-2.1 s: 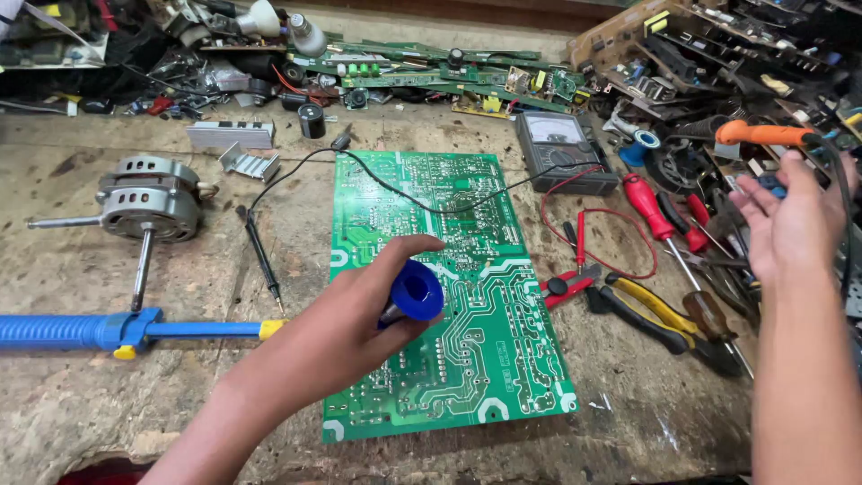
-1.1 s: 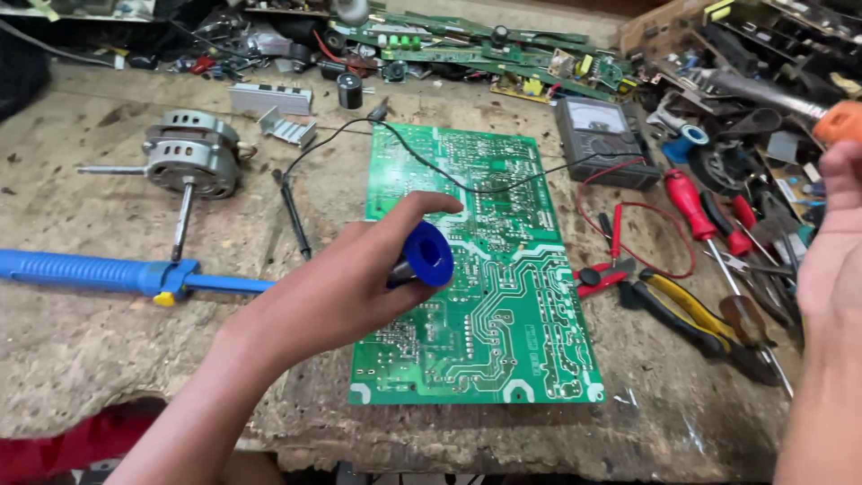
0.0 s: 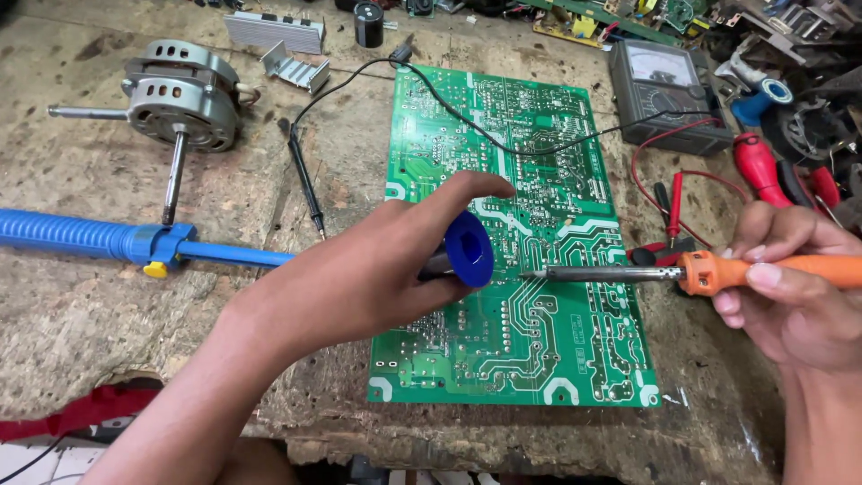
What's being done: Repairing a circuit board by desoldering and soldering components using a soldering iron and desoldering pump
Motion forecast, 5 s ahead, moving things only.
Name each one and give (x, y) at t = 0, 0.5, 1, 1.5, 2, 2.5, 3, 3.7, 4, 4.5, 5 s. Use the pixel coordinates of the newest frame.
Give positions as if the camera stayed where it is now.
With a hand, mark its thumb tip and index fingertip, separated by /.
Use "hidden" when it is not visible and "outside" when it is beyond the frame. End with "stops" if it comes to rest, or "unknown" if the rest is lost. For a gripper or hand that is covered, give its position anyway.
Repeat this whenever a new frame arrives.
orange-handled soldering iron: (703, 272) (703, 275) (701, 277) (701, 277) (700, 278) (701, 279) (702, 277) (701, 281) (698, 280) stops
left hand: (458, 297)/(505, 205) (457, 297)/(505, 204) (455, 298)/(504, 204) (457, 296)/(504, 206) (457, 296)/(504, 204) (458, 295)/(505, 205) (452, 284)/(492, 193) (454, 286)/(495, 194) (451, 285)/(492, 191) (455, 291)/(496, 200) (459, 293)/(498, 201)
right hand: (762, 272)/(767, 264) (758, 274)/(764, 269) (760, 275)/(761, 268) (754, 276)/(760, 268) (757, 279)/(761, 271) (757, 279)/(760, 275) (757, 277)/(761, 269) (759, 283)/(762, 275) (759, 285)/(764, 277) (751, 288)/(755, 281) (751, 290)/(759, 283)

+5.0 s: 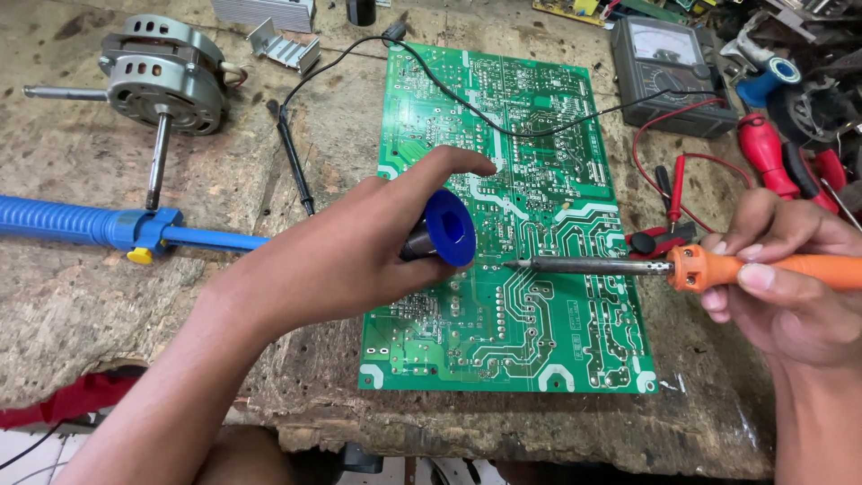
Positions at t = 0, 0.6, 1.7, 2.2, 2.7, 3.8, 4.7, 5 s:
orange-handled soldering iron: (692, 268) (723, 242) (785, 200) (788, 198) outside (706, 322) outside outside
blue solder wire spool: (439, 232) (407, 199) (283, 191) stops
blue desoldering pump: (119, 228) (119, 228) (119, 228) (91, 251) (145, 320) outside outside (544, 237)
left hand: (449, 278)/(489, 182) (425, 237)/(447, 142) (196, 223)/(162, 161) (126, 287)/(137, 216) (173, 359)/(177, 264) (586, 401)/(566, 443) (645, 433)/(615, 468) (671, 411)/(538, 247)
right hand: (752, 273)/(760, 266) (786, 251)/(796, 243) (847, 216)/outside (854, 218)/outside outside (785, 478)/(738, 460) outside outside

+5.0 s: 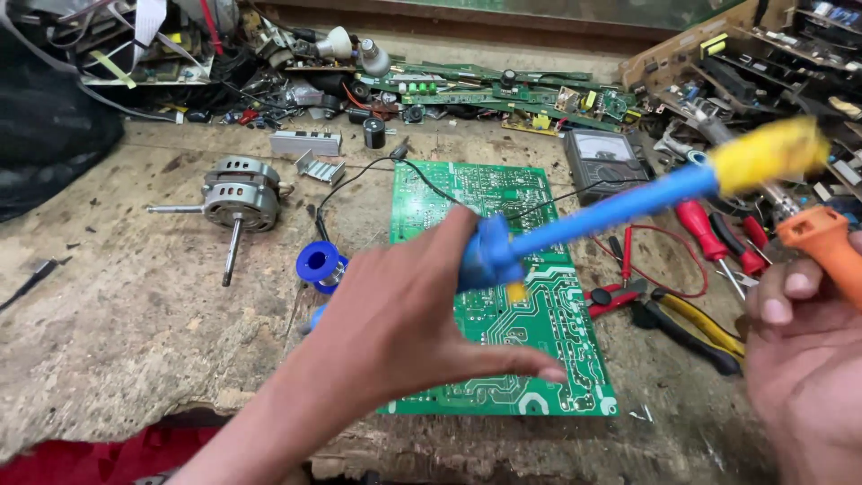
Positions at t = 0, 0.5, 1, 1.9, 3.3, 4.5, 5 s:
orange-handled soldering iron: (815, 233) (639, 366) (607, 373) (602, 398) (595, 408) (588, 403) (675, 375)
blue desoldering pump: (465, 265) (402, 174) (377, 192) (378, 196) (395, 195) (406, 199) (400, 168)
left hand: (552, 360)/(480, 280) (411, 156)/(429, 167) (365, 167)/(391, 183) (377, 176)/(397, 186) (386, 180)/(411, 185) (393, 182)/(416, 190) (435, 149)/(420, 156)
right hand: (859, 274)/(838, 252) (676, 388)/(684, 380) (639, 396)/(640, 383) (627, 432)/(613, 409) (614, 438)/(621, 430) (597, 425)/(631, 450) (710, 401)/(697, 406)

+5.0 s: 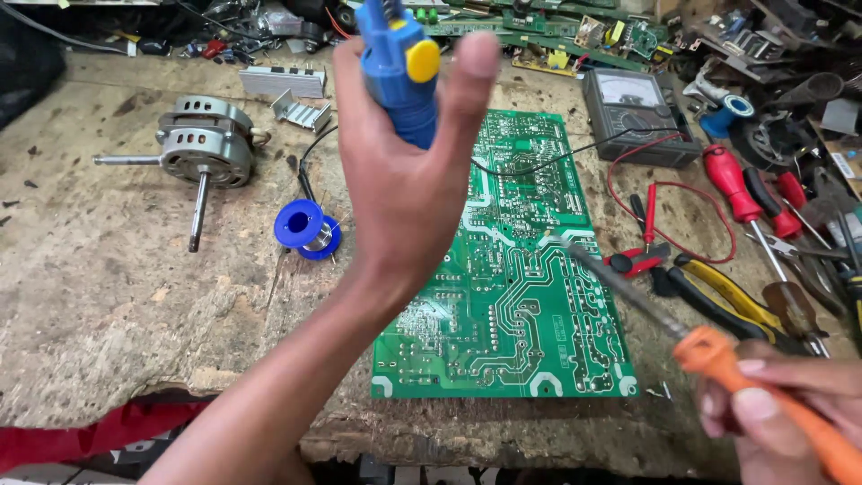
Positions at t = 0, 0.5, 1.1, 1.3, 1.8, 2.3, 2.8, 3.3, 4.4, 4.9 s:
orange-handled soldering iron: (707, 354) outside (759, 382) (859, 314) (689, 349) (653, 373) (648, 377) (641, 385) (637, 390) (636, 391)
blue desoldering pump: (404, 97) (564, 347) (599, 459) (612, 441) (309, 114) (331, 128) (355, 137) (381, 147) (412, 147) (420, 151)
left hand: (457, 68)/(430, 84) (549, 319)/(539, 333) (610, 413)/(595, 460) (623, 396)/(597, 424) (252, 53)/(336, 97) (275, 92)/(348, 114) (308, 105)/(359, 129) (342, 113)/(376, 128) (402, 123)/(421, 131) (417, 125)/(435, 141)
right hand: (747, 384)/(730, 388) outside (822, 462)/(769, 469) outside (747, 405)/(743, 377) (694, 409)/(691, 394) (692, 414)/(684, 397) (675, 428)/(668, 409) (660, 428)/(668, 431) (661, 428)/(666, 429)

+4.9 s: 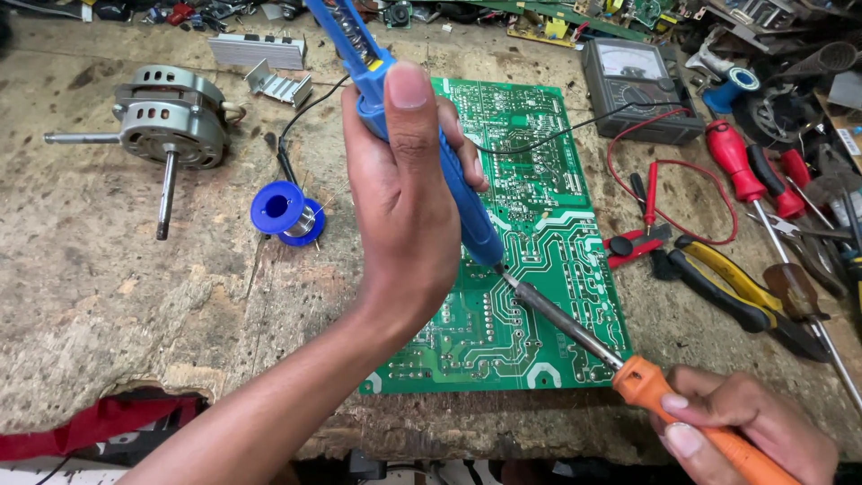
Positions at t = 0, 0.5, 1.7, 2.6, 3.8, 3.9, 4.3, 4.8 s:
orange-handled soldering iron: (641, 383) (640, 382) outside outside (654, 373) (652, 373) (648, 377) (640, 386)
blue desoldering pump: (404, 119) (428, 124) (563, 374) (511, 257) (351, 122) (352, 121) (353, 121) (282, 64)
left hand: (399, 84)/(423, 107) (424, 98)/(446, 118) (556, 354)/(545, 368) (536, 269)/(495, 241) (405, 88)/(375, 132) (407, 90)/(375, 134) (408, 88)/(379, 124) (285, 32)/(306, 13)
right hand: (668, 422)/(673, 424) (672, 422)/(670, 424) outside outside/(855, 338) (706, 420)/(677, 381) (708, 423)/(680, 381) (703, 431)/(669, 389) (665, 430)/(665, 424)

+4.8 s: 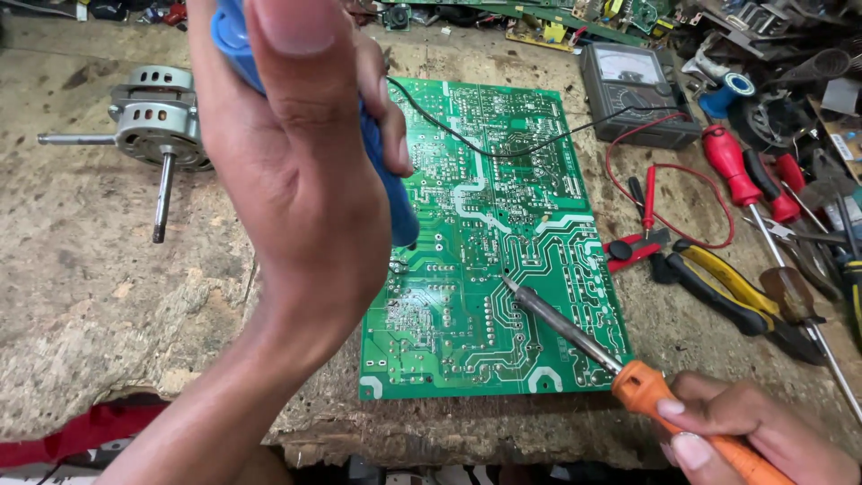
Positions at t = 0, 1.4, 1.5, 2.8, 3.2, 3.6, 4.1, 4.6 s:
orange-handled soldering iron: (641, 388) (641, 387) (641, 387) outside (720, 367) outside (650, 364) (633, 383)
blue desoldering pump: (290, 61) (431, 115) (431, 117) (574, 410) (551, 451) (575, 392) (256, 60) (237, 68)
left hand: (297, 27)/(313, 10) (436, 75)/(452, 102) (434, 81)/(452, 107) (569, 383)/(557, 396) (575, 411)/(577, 451) (585, 362)/(562, 380) unknown
right hand: (666, 433)/(667, 427) (677, 431)/(665, 423) (678, 429)/(667, 425) outside (740, 425)/(704, 405) outside/(852, 372) (708, 424)/(693, 387) (679, 442)/(670, 404)

